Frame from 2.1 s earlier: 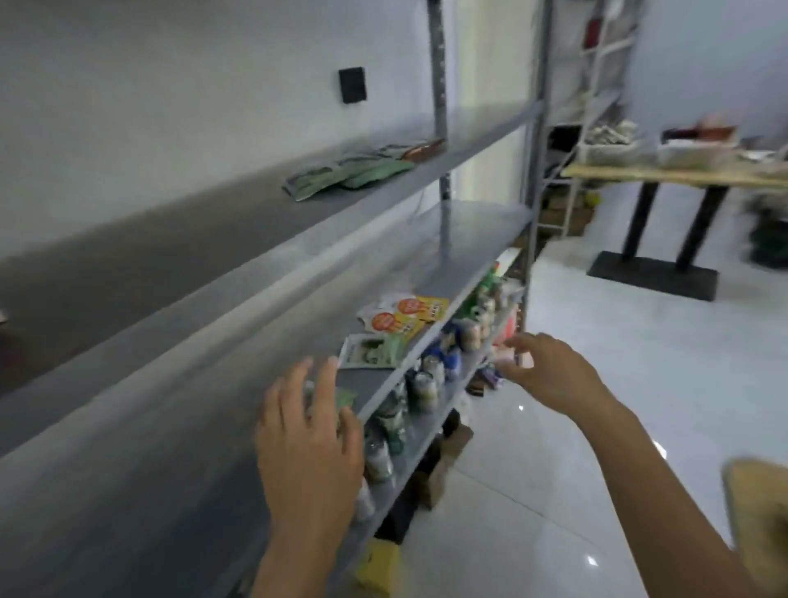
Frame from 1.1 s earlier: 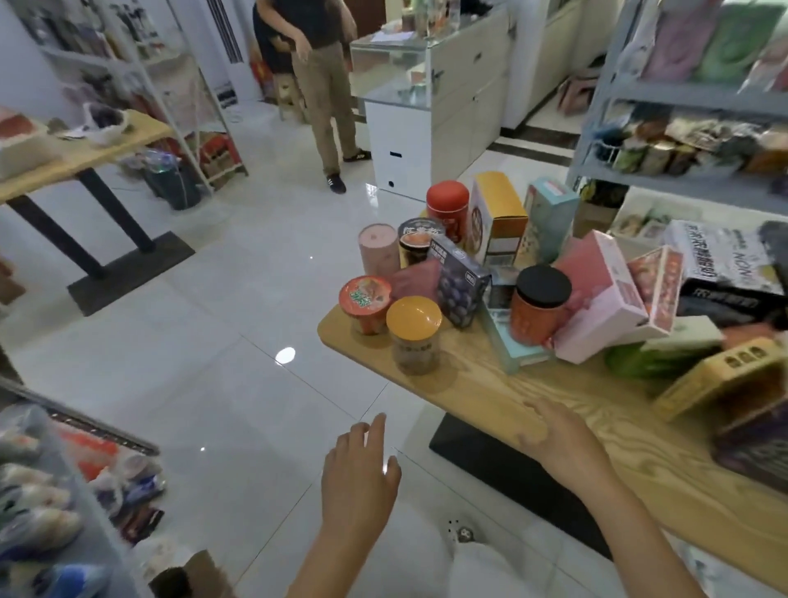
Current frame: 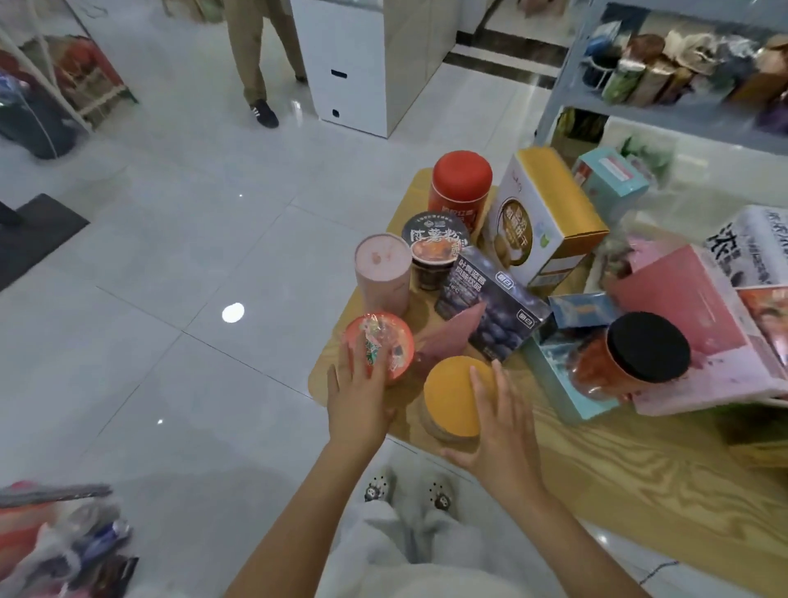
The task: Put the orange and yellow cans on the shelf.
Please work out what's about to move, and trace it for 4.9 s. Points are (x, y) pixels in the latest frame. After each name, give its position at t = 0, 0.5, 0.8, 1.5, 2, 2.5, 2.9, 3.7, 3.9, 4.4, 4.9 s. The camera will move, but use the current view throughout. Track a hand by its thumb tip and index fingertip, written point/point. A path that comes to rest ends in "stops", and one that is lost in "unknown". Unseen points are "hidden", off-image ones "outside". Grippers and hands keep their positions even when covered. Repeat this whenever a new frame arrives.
orange instant noodle cup: (379, 346) (384, 354) (378, 358) (353, 376) outside hidden hidden hidden hidden hidden hidden
beige can with yellow lid: (457, 399) (462, 399) (464, 394) (476, 369) (287, 584) hidden hidden hidden hidden hidden hidden
left hand: (392, 412)/(383, 345) (374, 382)/(386, 340) (386, 392)/(387, 338) (394, 412)/(315, 344) outside unknown
right hand: (433, 458)/(475, 368) (415, 427)/(500, 387) (426, 420)/(491, 386) (452, 407)/(494, 330) outside/(239, 484) unknown

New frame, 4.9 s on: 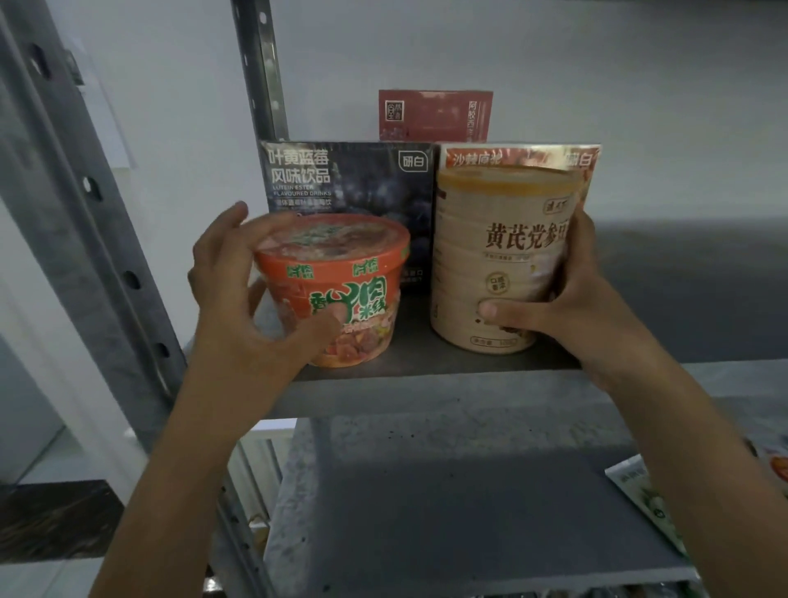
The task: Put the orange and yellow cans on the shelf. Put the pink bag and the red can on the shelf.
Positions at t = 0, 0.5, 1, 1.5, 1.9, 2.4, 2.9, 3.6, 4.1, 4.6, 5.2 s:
beige can with yellow lid: (502, 259) (477, 258) (471, 262) stops
left hand: (348, 316)/(295, 218) (353, 316)/(281, 197) (452, 399)/(436, 322) outside unknown
right hand: (484, 321)/(534, 196) (466, 332)/(516, 199) (604, 370)/(672, 264) unknown

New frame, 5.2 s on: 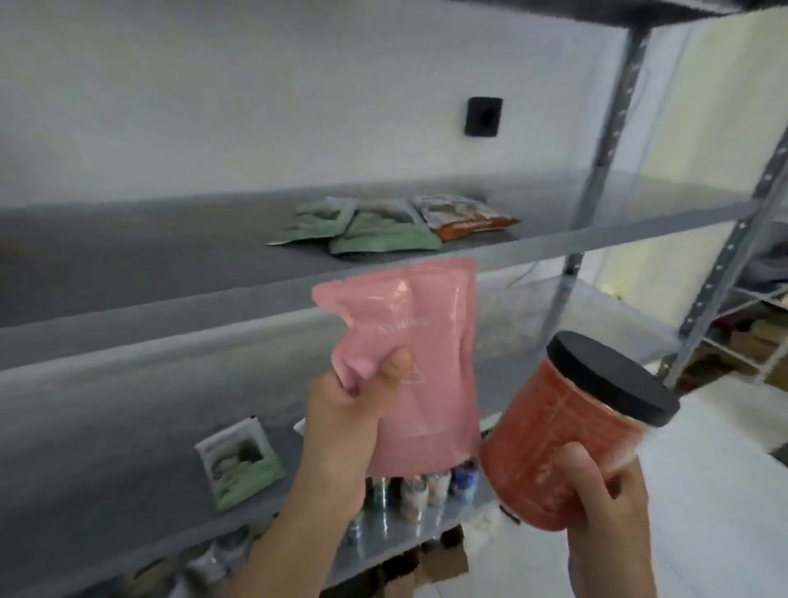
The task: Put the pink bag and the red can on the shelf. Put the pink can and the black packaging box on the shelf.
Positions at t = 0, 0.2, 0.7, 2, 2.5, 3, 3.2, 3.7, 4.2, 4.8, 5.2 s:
pink pouch bag: (406, 366) (233, 340) outside (46, 154) (33, 147) (29, 144) (29, 143) (11, 134) (6, 162) stops
red can with black lid: (574, 430) (427, 370) (76, 177) (145, 169) (148, 169) (151, 166) (146, 162) stops
left hand: (410, 360)/(402, 347) (240, 329)/(240, 317) outside (69, 220)/(42, 174) (117, 206)/outside (102, 199)/outside (101, 196)/outside (101, 198)/outside (229, 411)/(230, 367) outside outside
right hand: (564, 471)/(572, 408) (425, 417)/(431, 353) (44, 170)/(109, 161) (114, 164)/(165, 159) (124, 183)/(185, 147) (138, 188)/(185, 148) (136, 184)/(180, 148) (144, 198)/(191, 156) (378, 403)/(400, 377) unknown

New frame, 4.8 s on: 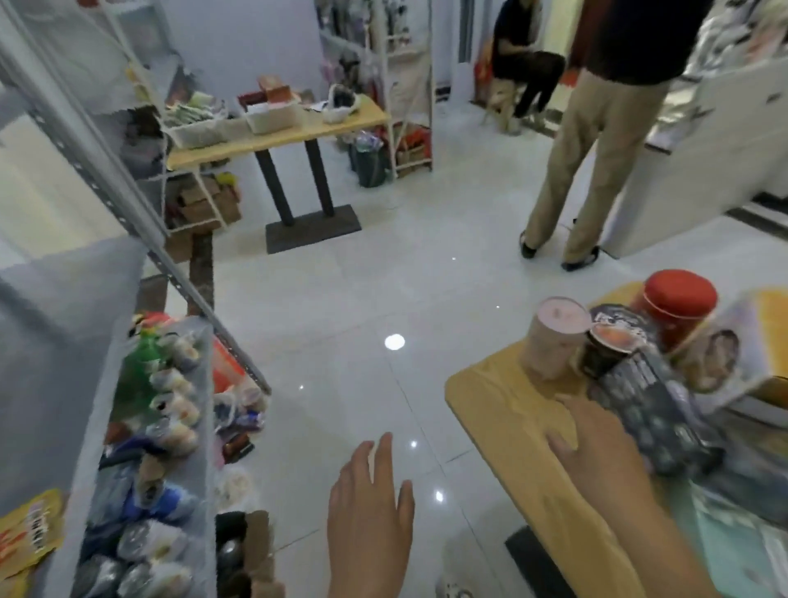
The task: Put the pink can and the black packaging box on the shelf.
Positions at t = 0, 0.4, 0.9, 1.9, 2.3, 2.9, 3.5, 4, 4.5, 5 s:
pink cylindrical can: (555, 337) (555, 337) (555, 337) (556, 326) (547, 302) (431, 295) outside hidden hidden hidden
black blueberry drink box: (655, 412) (655, 412) (655, 412) (624, 416) (625, 403) (577, 339) (181, 351) outside hidden hidden
left hand: (416, 507)/(391, 446) (491, 528)/(491, 464) (526, 403)/(525, 360) (550, 347)/(556, 312) (558, 293)/(551, 290) (394, 265)/(435, 262) outside unknown
right hand: (547, 428)/(558, 398) (659, 541)/(692, 507) (661, 449)/(695, 427) (616, 433)/(650, 430) (680, 398)/(683, 408) (648, 291)/(629, 309) (176, 251)/(185, 278) outside unknown

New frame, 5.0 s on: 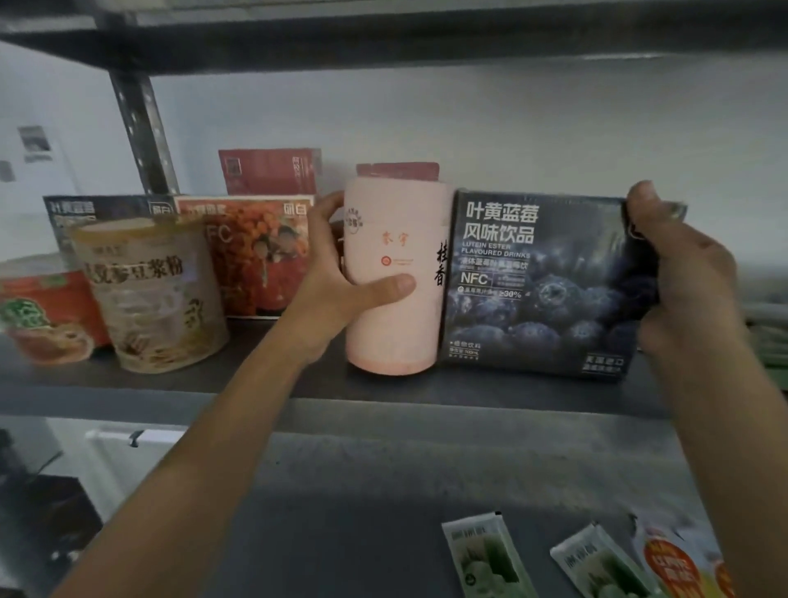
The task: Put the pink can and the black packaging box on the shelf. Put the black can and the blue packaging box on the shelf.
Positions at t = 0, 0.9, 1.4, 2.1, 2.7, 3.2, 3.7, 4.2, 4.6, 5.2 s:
pink cylindrical can: (395, 275) (404, 264) (397, 243) (392, 241) (403, 231) stops
black blueberry drink box: (557, 285) (543, 260) (506, 248) (491, 248) stops
left hand: (411, 289)/(356, 199) (425, 322)/(373, 253) (408, 292)/(377, 247) (395, 287)/(368, 248) (385, 290)/(372, 253) outside/(629, 585) unknown
right hand: (631, 181)/(620, 228) (571, 259)/(573, 232) (536, 247)/(536, 225) (521, 247)/(517, 225) (557, 263)/(564, 249) outside unknown

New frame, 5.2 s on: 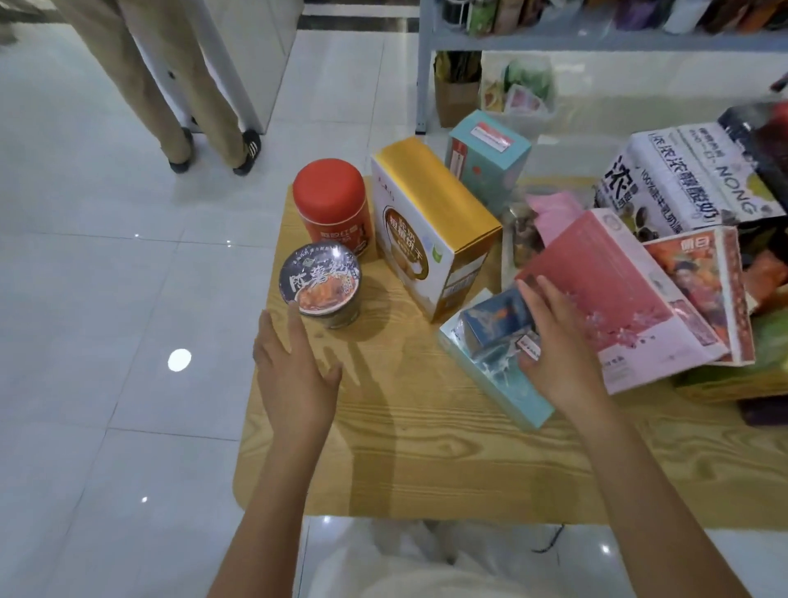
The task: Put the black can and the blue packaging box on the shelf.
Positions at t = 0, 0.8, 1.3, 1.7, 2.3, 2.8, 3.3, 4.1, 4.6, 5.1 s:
black instant noodle cup: (323, 284) (335, 311) (341, 389) outside hidden hidden hidden hidden hidden hidden
small blue box: (497, 319) (496, 327) (467, 318) (261, 453) hidden hidden hidden hidden hidden hidden
left hand: (335, 365)/(289, 307) (347, 348)/(334, 295) (358, 398)/(310, 364) outside unknown
right hand: (523, 352)/(526, 279) (496, 349)/(507, 294) (461, 329)/(483, 293) (219, 477)/(247, 391) unknown

